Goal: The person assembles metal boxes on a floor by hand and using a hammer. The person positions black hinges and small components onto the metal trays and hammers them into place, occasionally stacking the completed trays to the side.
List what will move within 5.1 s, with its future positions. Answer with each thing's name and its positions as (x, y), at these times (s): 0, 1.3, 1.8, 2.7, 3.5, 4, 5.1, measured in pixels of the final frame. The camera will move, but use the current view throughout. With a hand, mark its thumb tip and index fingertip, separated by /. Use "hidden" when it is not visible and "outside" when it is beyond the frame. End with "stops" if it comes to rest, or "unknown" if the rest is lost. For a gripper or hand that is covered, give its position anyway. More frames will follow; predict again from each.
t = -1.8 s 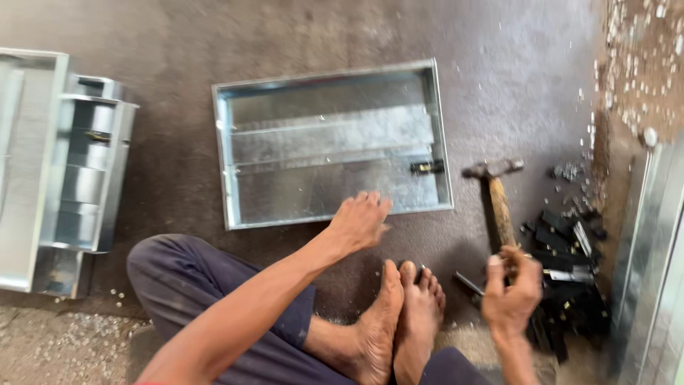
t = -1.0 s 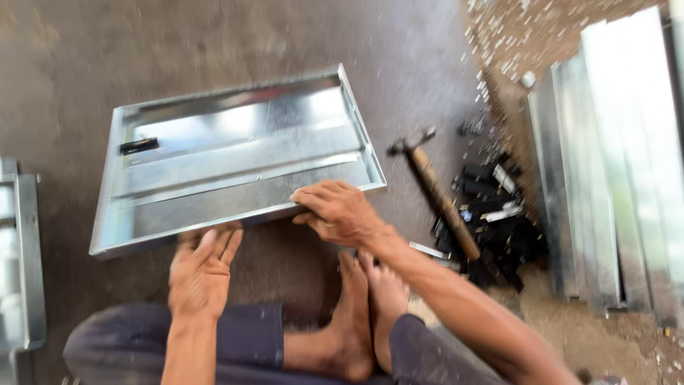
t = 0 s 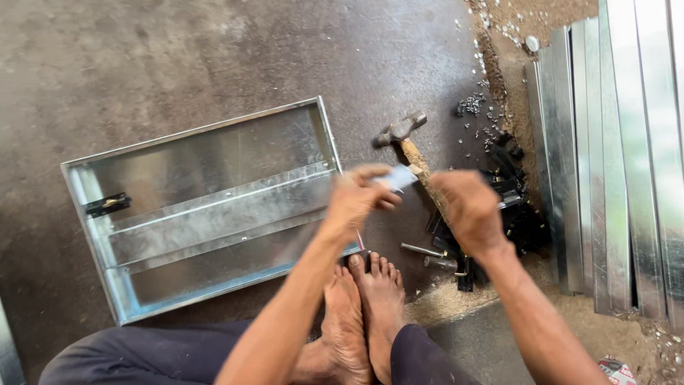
shallow galvanized metal tray: (212, 211) (220, 178) (243, 189) stops
wooden-handled hammer: (425, 180) (425, 180) (428, 152) (394, 158) (462, 159) (453, 198) (460, 168)
black latch hinge with brass pin: (398, 179) (328, 132) (352, 123) (352, 126) stops
thin steel rod punch: (423, 250) (423, 250) (423, 250) (423, 250) (380, 165) (350, 107) (336, 111)
small dark metal hand tool: hidden (299, 147) (321, 142) (328, 137) hidden hidden hidden
left hand: (384, 180)/(388, 174) (321, 140)/(316, 128) (344, 131)/(339, 120) (343, 132)/(336, 134) (416, 244)/(423, 238) (353, 116)/(354, 101) (345, 114)/(347, 107)
right hand: (440, 181)/(436, 173) (343, 151)/(353, 145) (394, 158)/(408, 137) (409, 191)/(418, 209) (463, 194)/(460, 219) (460, 229)/(459, 253) (459, 197)/(455, 210)

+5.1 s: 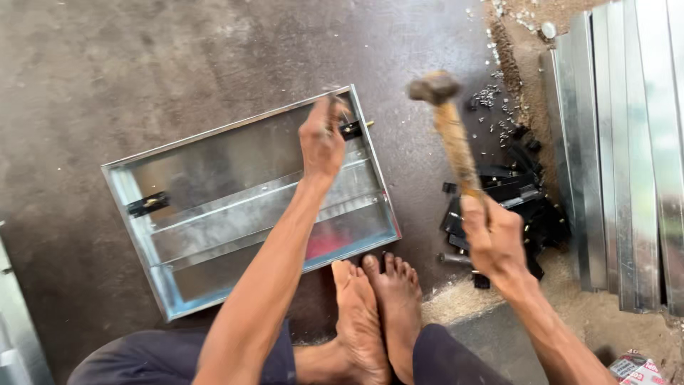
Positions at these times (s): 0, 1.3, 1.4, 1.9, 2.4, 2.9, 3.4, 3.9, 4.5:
shallow galvanized metal tray: (254, 205) (254, 205) (254, 205) (254, 205) (254, 205) (254, 205) (254, 205) (244, 193) (255, 209)
wooden-handled hammer: (460, 158) (588, 173) (514, 158) (423, 157) (477, 220) (486, 213) (486, 213) (486, 213) (470, 206)
black latch hinge with brass pin: (352, 129) (352, 129) (352, 129) (352, 129) (353, 142) (346, 119) (348, 117) (357, 118) (329, 128)
thin steel rod punch: (332, 107) (436, 204) stops
thick steel cylinder punch: (455, 260) (358, 111) (359, 109) (358, 107) (452, 142) stops
small dark metal hand tool: hidden hidden hidden hidden (330, 153) (317, 135) (313, 199) (241, 274) (302, 285)
left hand: (341, 109)/(342, 102) (345, 117)/(355, 105) (345, 117)/(355, 104) (342, 110)/(348, 93) (351, 145)/(345, 134) (340, 130)/(333, 119) (332, 197)/(323, 190) (280, 248)/(270, 267) (317, 269)/(313, 273)
right hand: (462, 188)/(457, 201) (495, 205)/(478, 207) (447, 196)/(445, 208) (429, 191)/(425, 194) (495, 239)/(506, 237) (492, 100)/(498, 94) (490, 102)/(498, 98) (391, 156)/(384, 147) (465, 204)/(479, 186)

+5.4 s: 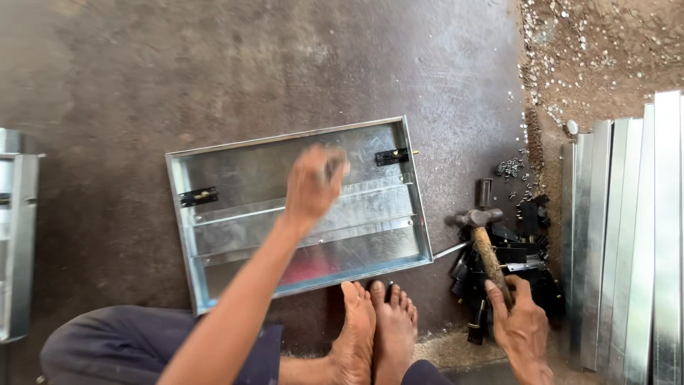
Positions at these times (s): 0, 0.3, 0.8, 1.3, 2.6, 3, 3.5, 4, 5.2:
shallow galvanized metal tray: (300, 213) (297, 208) (303, 199) (320, 196) (313, 187) (315, 189) (316, 185) (315, 188) (306, 192)
wooden-handled hammer: (491, 265) (471, 236) (443, 226) (461, 226) (443, 211) (434, 213) (496, 182) (590, 208) (472, 196)
black latch hinge with brass pin: (392, 156) (397, 157) (410, 148) (413, 152) (416, 142) (415, 142) (415, 140) (414, 140) (405, 134)
left hand: (347, 169)/(342, 158) (381, 156)/(367, 122) (394, 146)/(377, 107) (400, 148)/(376, 114) (399, 144)/(385, 99) (397, 142)/(385, 99) (396, 139)/(385, 96) (398, 140)/(386, 96) (400, 137)/(382, 126)
right hand: (492, 282)/(507, 279) (467, 278)/(464, 278) (445, 254)/(444, 274) (451, 252)/(451, 271) (454, 245)/(450, 269) (448, 245)/(446, 268) (475, 232)/(463, 248) (511, 233)/(490, 243) (451, 243)/(464, 228)

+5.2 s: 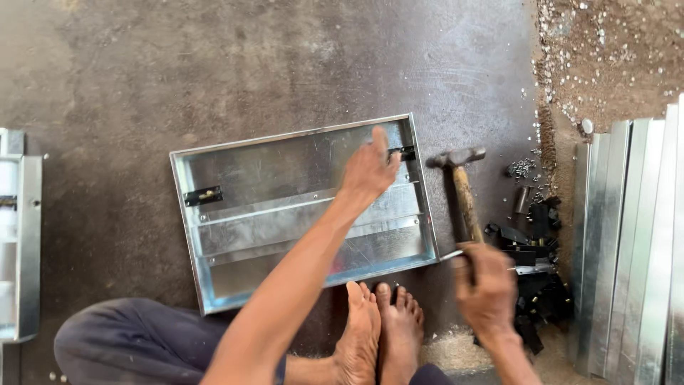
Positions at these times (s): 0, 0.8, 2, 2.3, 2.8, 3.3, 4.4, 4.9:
shallow galvanized metal tray: (305, 213) (221, 186) outside outside hidden hidden hidden hidden
shallow galvanized metal tray: hidden hidden hidden hidden hidden outside (326, 230) (326, 230)
black latch hinge with brass pin: (402, 154) (316, 153) outside outside hidden hidden hidden hidden
small dark metal hand tool: hidden hidden hidden hidden (208, 354) (478, 340) (329, 246) (352, 264)
left hand: (397, 157)/(379, 145) (244, 299)/(212, 281) outside outside (237, 331)/(234, 321) (528, 355)/(528, 335) (347, 252)/(338, 247) (385, 265)/(382, 255)
right hand: (449, 261)/(461, 246) (349, 259)/(347, 242) (221, 355)/(207, 337) (241, 335)/(234, 315) (444, 256)/(449, 241) outside (514, 241)/(510, 232) (506, 264)/(501, 254)

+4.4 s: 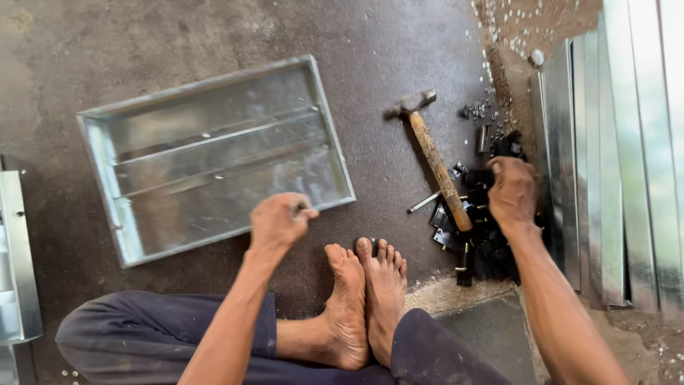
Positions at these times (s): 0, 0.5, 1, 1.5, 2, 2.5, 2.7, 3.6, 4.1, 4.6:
shallow galvanized metal tray: (217, 161) (217, 161) (217, 161) (217, 161) (217, 161) (217, 161) (186, 133) (228, 151) stops
wooden-handled hammer: (436, 163) (436, 163) (436, 163) (436, 163) (436, 163) (436, 163) (436, 163) (440, 153) (385, 181) (460, 186)
black latch hinge with brass pin: hidden (471, 178) (351, 171) (308, 171) (310, 153) (304, 151) (306, 148) (329, 146) (329, 154) (339, 148)
small dark metal hand tool: (298, 210) (313, 216) (322, 191) (280, 194) (291, 174) (283, 176) (288, 174) (314, 166) hidden hidden
left hand: (316, 212)/(308, 210) (345, 211)/(343, 204) (342, 185)/(336, 167) (295, 185)/(295, 170) (308, 167)/(307, 155) (303, 168)/(299, 156) (308, 166)/(304, 154) (338, 163)/(326, 152) (330, 163)/(327, 163) (366, 188)/(369, 175)
right hand: (491, 169)/(485, 162) (474, 188)/(467, 180) (459, 128)/(458, 119) (494, 110)/(498, 110) (483, 98)/(482, 100) (332, 149)/(331, 141) (329, 166)/(340, 165) (443, 191)/(448, 198) (393, 206)/(400, 221) (454, 222)/(446, 243)

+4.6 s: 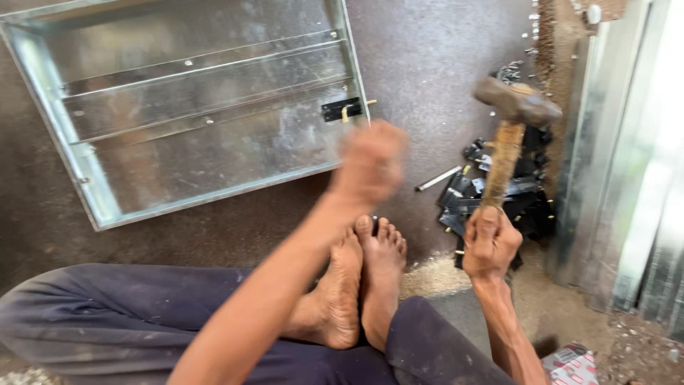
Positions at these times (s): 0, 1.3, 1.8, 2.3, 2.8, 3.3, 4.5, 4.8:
wooden-handled hammer: (501, 171) (449, 208) (432, 169) (457, 239) (471, 238) (564, 150) (470, 227) (470, 227)
black latch hinge with brass pin: (342, 109) (342, 109) (342, 109) (342, 109) (342, 109) (342, 109) (366, 126) (378, 119)
thin steel rod punch: (438, 179) (384, 99) (387, 104) (434, 144) (479, 184) stops
thick steel cylinder punch: (537, 119) (537, 119) (537, 119) (534, 116) (389, 65) (381, 106) (503, 256) (503, 256)
small dark metal hand tool: hidden (352, 119) hidden hidden hidden hidden (338, 140) (344, 131)
left hand: (397, 158)/(404, 144) (380, 107)/(386, 91) (381, 106)/(390, 92) (532, 126)/(509, 119) (403, 90)/(406, 70) (372, 112)/(377, 93) (363, 130)/(357, 120) (369, 133)/(361, 121)
right hand: (489, 212)/(471, 230) (463, 246)/(459, 265) (459, 213)/(457, 222) (467, 266)/(458, 289) (479, 271)/(471, 292) (522, 221)/(502, 224) (511, 174)/(517, 168) (543, 112)/(550, 108)

